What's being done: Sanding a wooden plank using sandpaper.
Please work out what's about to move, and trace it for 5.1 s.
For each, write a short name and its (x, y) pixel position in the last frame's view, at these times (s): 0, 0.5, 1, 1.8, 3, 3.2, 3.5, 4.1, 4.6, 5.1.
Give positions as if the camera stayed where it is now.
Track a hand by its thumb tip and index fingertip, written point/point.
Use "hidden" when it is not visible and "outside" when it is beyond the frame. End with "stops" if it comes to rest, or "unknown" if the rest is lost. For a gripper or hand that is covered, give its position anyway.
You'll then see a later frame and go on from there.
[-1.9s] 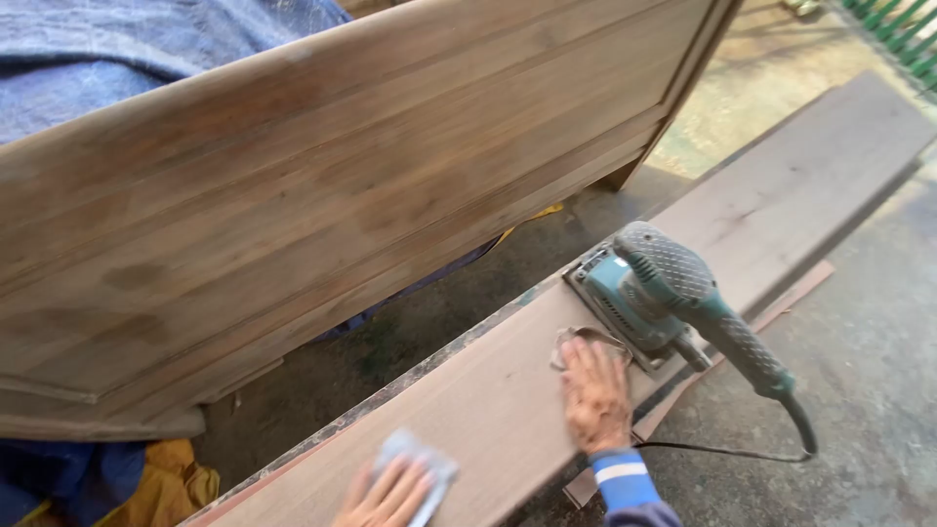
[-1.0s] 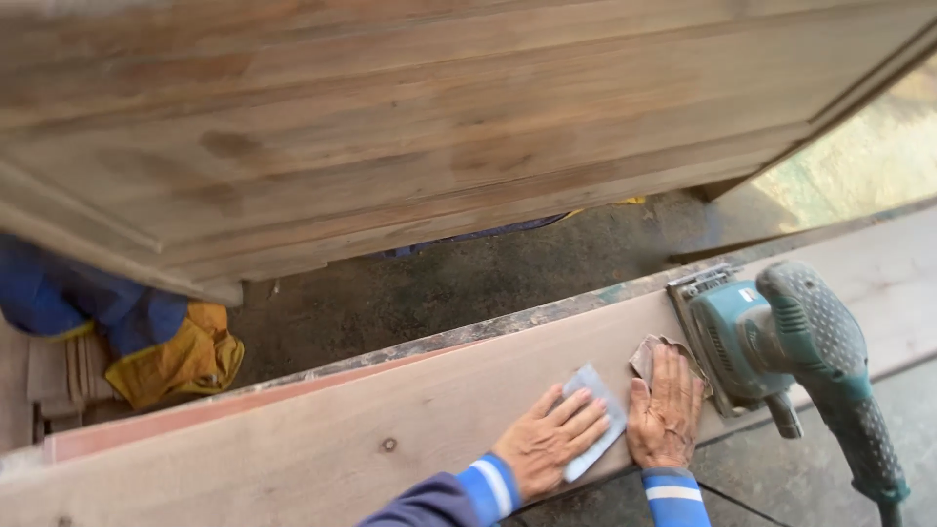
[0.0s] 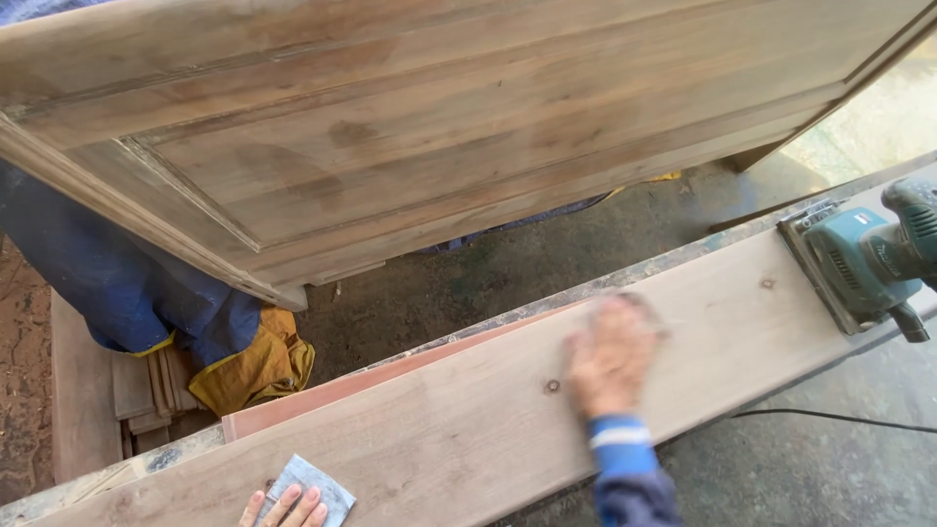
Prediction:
light blue folded sandpaper: (307, 498) (304, 494) (428, 467) (658, 416) outside outside outside outside (482, 500) (430, 516)
worn brown-grey sandpaper: (619, 326) (698, 370) (673, 371) (766, 335) (495, 466) outside (481, 503) outside (580, 409) (579, 409)
left hand: (315, 522)/(321, 504) (313, 497)/(318, 483) unknown
right hand: (567, 346)/(591, 307) (654, 383)/(662, 358) (636, 385)/(641, 367) (724, 336)/(751, 312) (459, 474)/(482, 445) outside outside/(451, 486) outside/(399, 516) (550, 419)/(558, 393) (546, 425)/(558, 395)

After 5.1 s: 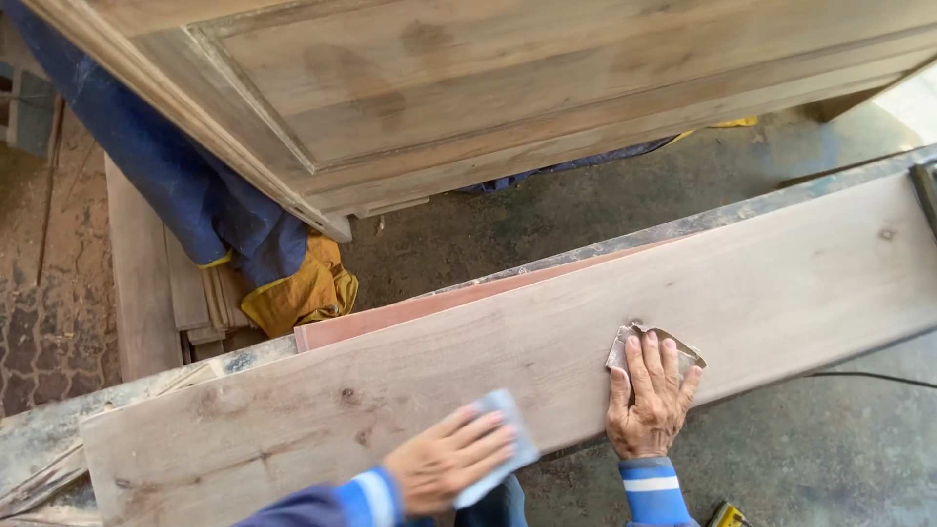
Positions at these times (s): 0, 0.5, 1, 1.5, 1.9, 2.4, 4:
light blue folded sandpaper: (492, 444) (506, 451) (278, 472) (283, 458) (283, 449) (288, 450) (277, 460)
worn brown-grey sandpaper: (653, 356) (658, 347) (749, 326) (414, 398) (338, 385) (430, 339) (573, 349)
left hand: (472, 476)/(503, 443) (490, 476)/(520, 444) (289, 503)/(301, 460) (275, 493)/(295, 457) (285, 484)/(299, 454) (287, 486)/(297, 454) (279, 497)/(288, 453)
right hand: (616, 369)/(630, 340) (627, 364)/(636, 331) (706, 334)/(721, 303) (409, 420)/(399, 376) (326, 419)/(324, 362) (409, 361)/(423, 310) (516, 368)/(539, 338)

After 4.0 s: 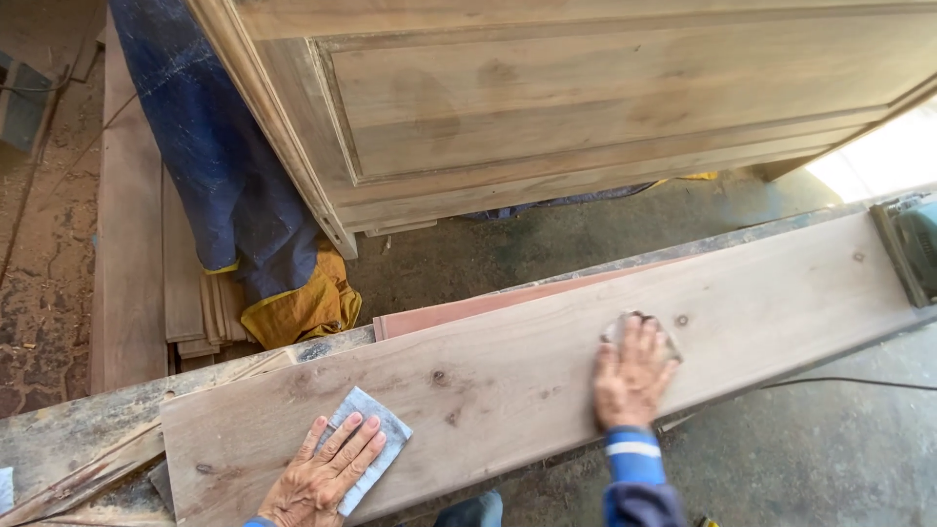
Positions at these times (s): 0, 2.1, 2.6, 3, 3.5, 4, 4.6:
light blue folded sandpaper: (363, 444) hidden (361, 444) (212, 478) (255, 450) stops
worn brown-grey sandpaper: (640, 341) hidden (453, 481) (540, 432) (580, 415) (555, 388) (579, 399)
right hand: (588, 359)/(604, 333) (678, 381)/(681, 353) (443, 497)/(466, 453) (503, 450)/(531, 413) (545, 418)/(572, 391) (518, 395)/(532, 370) (539, 401)/(566, 374)

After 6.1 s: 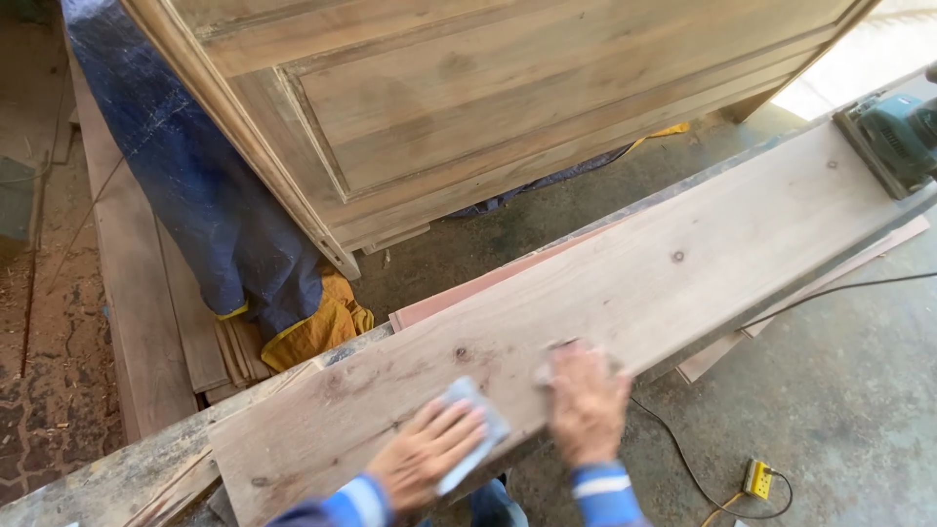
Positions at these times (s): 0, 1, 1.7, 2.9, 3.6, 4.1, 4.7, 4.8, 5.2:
light blue folded sandpaper: (467, 430) (368, 486) (351, 485) (482, 431) (536, 372) (531, 391) (386, 463) (386, 463) (392, 459)
worn brown-grey sandpaper: (575, 367) (621, 320) (442, 457) (661, 316) (663, 315) (663, 311) (639, 359) (623, 365) (667, 332)
left hand: (446, 453)/(479, 419) (375, 506)/(394, 461) (351, 510)/(367, 462) (492, 450)/(506, 409) (531, 392)/(543, 357) (538, 410)/(554, 376) (384, 496)/(411, 445) (382, 498)/(410, 447) (403, 480)/(428, 441)
right hand: (549, 378)/(555, 355) (578, 344)/(586, 316) (445, 456)/(448, 441) (635, 325)/(646, 301) (638, 324)/(647, 301) (638, 323)/(648, 300) (600, 383)/(607, 357) (585, 390)/(585, 365) (629, 347)/(644, 326)

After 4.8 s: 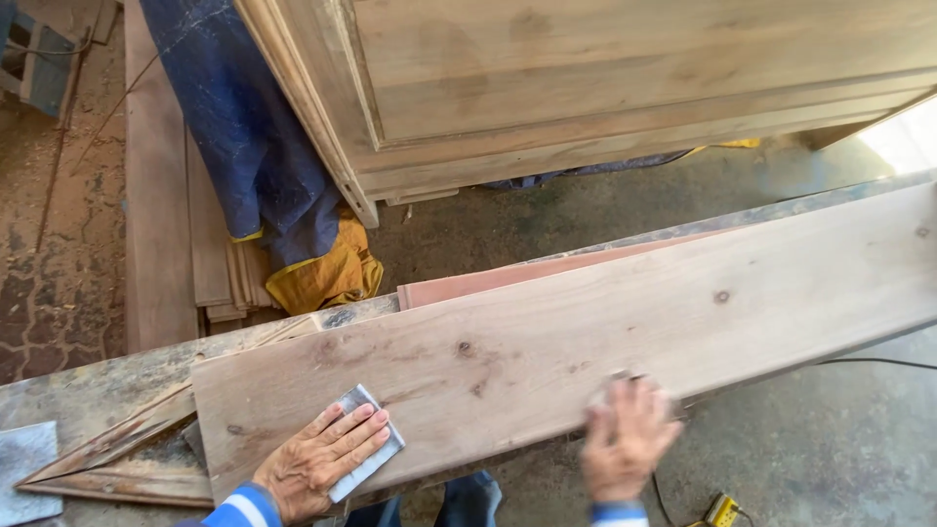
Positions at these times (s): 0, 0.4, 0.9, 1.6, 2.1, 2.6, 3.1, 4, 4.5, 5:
light blue folded sandpaper: (359, 439) (365, 437) (433, 424) (305, 447) (305, 446) (302, 449) (300, 450) (269, 450) (333, 455) (336, 453)
worn brown-grey sandpaper: (627, 398) (681, 374) (715, 348) (481, 316) (505, 314) (523, 318) (543, 335) (364, 364) (385, 364) (397, 342)
left hand: (347, 472)/(386, 430) (372, 459)/(406, 428) (424, 443)/(449, 408) (310, 468)/(318, 427) (311, 464)/(319, 427) (309, 466)/(316, 428) (305, 464)/(315, 426) (303, 477)/(297, 423) (359, 441)/(307, 438) (368, 440)/(305, 438)
right hand: (579, 414)/(586, 388) (636, 379)/(657, 359) (671, 344)/(692, 327) (453, 327)/(452, 300) (464, 320)/(472, 291) (483, 322)/(491, 294) (514, 339)/(523, 314) (382, 397)/(352, 372) (407, 394)/(374, 377) (413, 383)/(376, 359)

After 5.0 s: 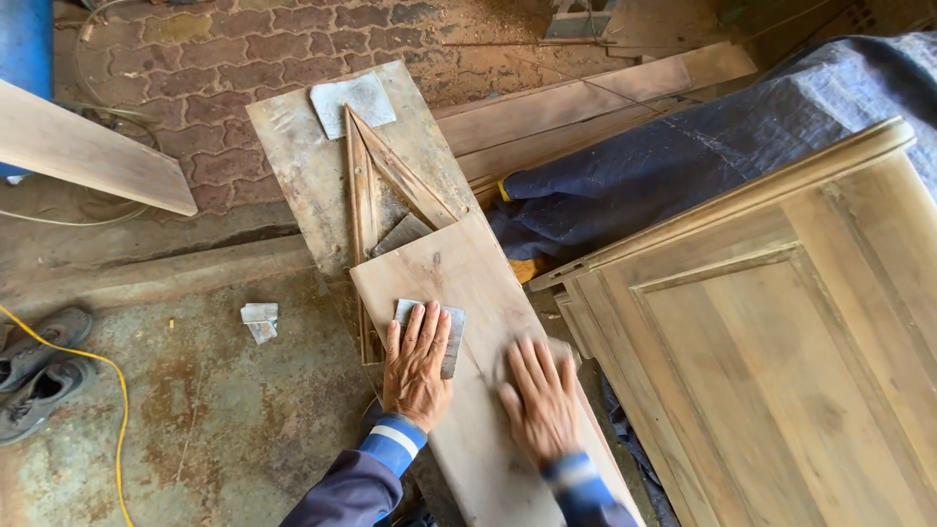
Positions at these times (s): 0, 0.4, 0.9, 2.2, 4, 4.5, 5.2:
light blue folded sandpaper: (429, 337) (428, 336) (431, 333) (430, 338) hidden hidden (305, 372)
worn brown-grey sandpaper: (539, 366) (559, 429) (564, 437) (544, 355) (445, 314) (436, 365) (413, 335)
right hand: (505, 390)/(517, 349) (526, 452)/(542, 407) (544, 446)/(544, 411) (524, 369)/(525, 336) (427, 341)/(426, 304) (412, 394)/(411, 351) (394, 363)/(398, 316)

